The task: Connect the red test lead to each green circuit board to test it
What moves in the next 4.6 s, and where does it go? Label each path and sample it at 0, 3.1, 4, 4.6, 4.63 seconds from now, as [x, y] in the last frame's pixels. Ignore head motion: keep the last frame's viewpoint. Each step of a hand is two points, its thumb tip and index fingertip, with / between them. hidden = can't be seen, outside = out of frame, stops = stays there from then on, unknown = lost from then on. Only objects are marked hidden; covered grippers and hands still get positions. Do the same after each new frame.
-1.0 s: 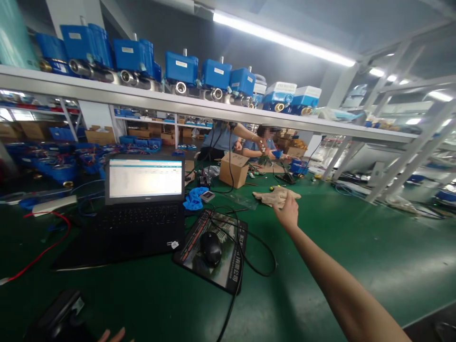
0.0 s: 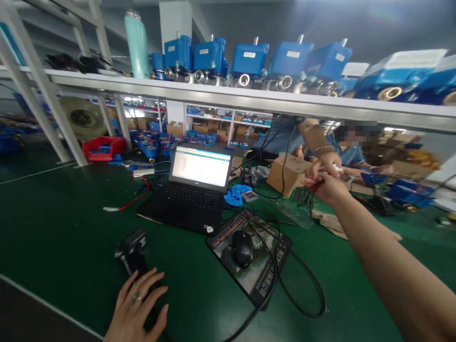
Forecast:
bunch of green circuit boards with wires: [306, 198] [50, 231] stops
left hand: [161, 301]/[167, 289] [14, 311]/[40, 311] [58, 242]/[55, 232] [62, 234]/[69, 232] [62, 234]/[69, 232]
right hand: [306, 163]/[295, 171] [60, 276]/[54, 281] [109, 196]/[113, 193] [97, 215]/[111, 212] [97, 216]/[111, 212]

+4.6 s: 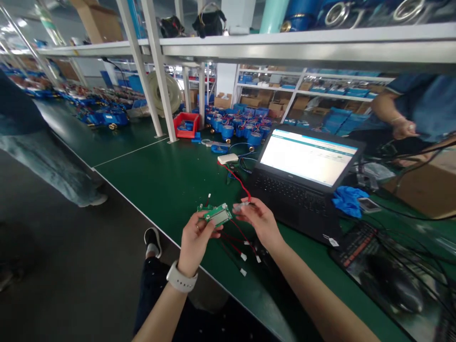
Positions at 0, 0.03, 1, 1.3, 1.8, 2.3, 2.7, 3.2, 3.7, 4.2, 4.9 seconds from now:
right hand: [242, 206]/[242, 202] [242, 208]/[243, 203] [240, 213]/[241, 208] [240, 212]/[241, 208] [240, 215]/[240, 209] [238, 214]/[238, 207] stops

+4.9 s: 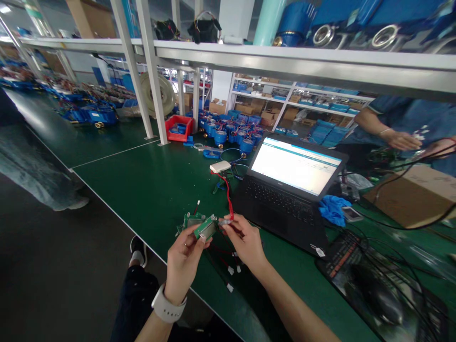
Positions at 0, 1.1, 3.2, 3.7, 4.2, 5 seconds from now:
red test lead with gray probe: [229, 201] [229, 202] [244, 199] [243, 211] [243, 211] [243, 195]
green circuit board with display: [207, 228] [207, 228] hidden [427, 277] [387, 266] [383, 275]
right hand: [225, 227]/[224, 220] [225, 227]/[224, 219] [237, 234]/[237, 218] [437, 275]/[417, 285] [379, 263]/[382, 267] [239, 215]/[236, 212]

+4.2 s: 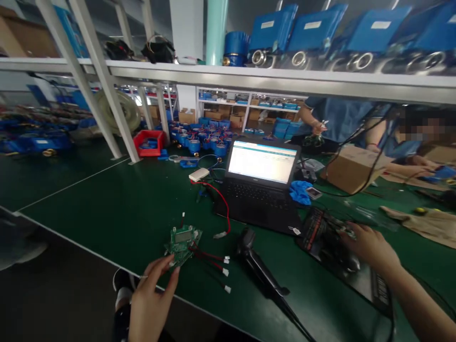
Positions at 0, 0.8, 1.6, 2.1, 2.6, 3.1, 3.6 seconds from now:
red test lead with gray probe: [227, 212] [225, 199] [228, 207] [223, 211] [223, 214] stops
green circuit board with display: [343, 229] [348, 237] stops
green circuit board with display: [184, 236] [190, 238] [209, 253] [200, 248] [198, 249] [197, 249] [201, 249]
left hand: [178, 269]/[174, 258] [187, 241]/[181, 227] [202, 260]/[212, 255] [206, 246]/[199, 239] [204, 246]/[196, 241] [204, 246]/[196, 241] [208, 250]/[200, 241]
right hand: [339, 229]/[342, 231] [224, 218]/[222, 216] [237, 226]/[234, 220] [227, 234]/[225, 225] [219, 242]/[223, 233] [219, 243]/[222, 235] [218, 245]/[221, 236]

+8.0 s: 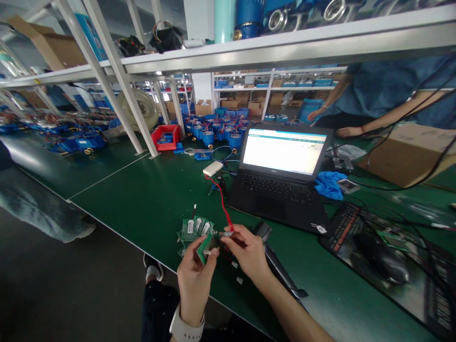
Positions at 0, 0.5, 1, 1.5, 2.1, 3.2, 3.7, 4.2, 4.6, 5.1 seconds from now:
red test lead with gray probe: [225, 211] [224, 210] [236, 203] [245, 210] [245, 210] [241, 193] [240, 203] [241, 205] [234, 210] [232, 214]
green circuit board with display: [207, 247] [206, 247] [193, 244] [247, 262] [399, 234] stops
green circuit board with display: hidden hidden hidden [193, 249] [193, 249] hidden hidden hidden [213, 247] [209, 249]
left hand: [215, 247]/[204, 237] [213, 248]/[204, 237] [197, 241]/[190, 235] unknown
right hand: [222, 238]/[223, 231] [222, 239]/[223, 233] [231, 231]/[231, 216] [296, 269]/[282, 283] [393, 229]/[390, 222] [246, 200]/[239, 208] [255, 219]/[239, 217] [247, 232]/[239, 225] [231, 240]/[231, 234] [230, 242]/[229, 236]

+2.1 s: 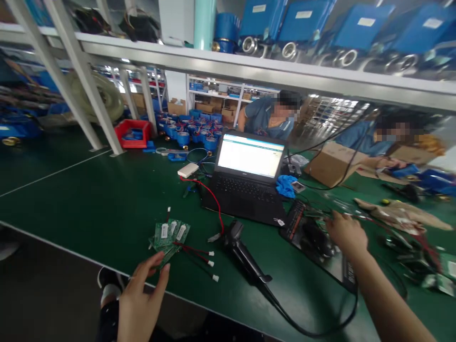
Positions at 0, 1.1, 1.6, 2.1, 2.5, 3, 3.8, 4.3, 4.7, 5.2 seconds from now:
red test lead with gray probe: [219, 211] [216, 194] [215, 204] [216, 205] [209, 211] [208, 215] [207, 216] [207, 214] [212, 213] [210, 217]
green circuit board with display: [166, 254] hidden hidden hidden [188, 250] [186, 251] [188, 250] [189, 249] [185, 250] [186, 252]
right hand: [323, 217]/[321, 213] [221, 201]/[214, 209] [229, 217]/[214, 217] [222, 231]/[214, 225] [207, 240]/[206, 234] [206, 243]/[204, 237] [206, 243]/[204, 236] [205, 244]/[203, 236] [208, 241]/[209, 234] [206, 244]/[205, 237]

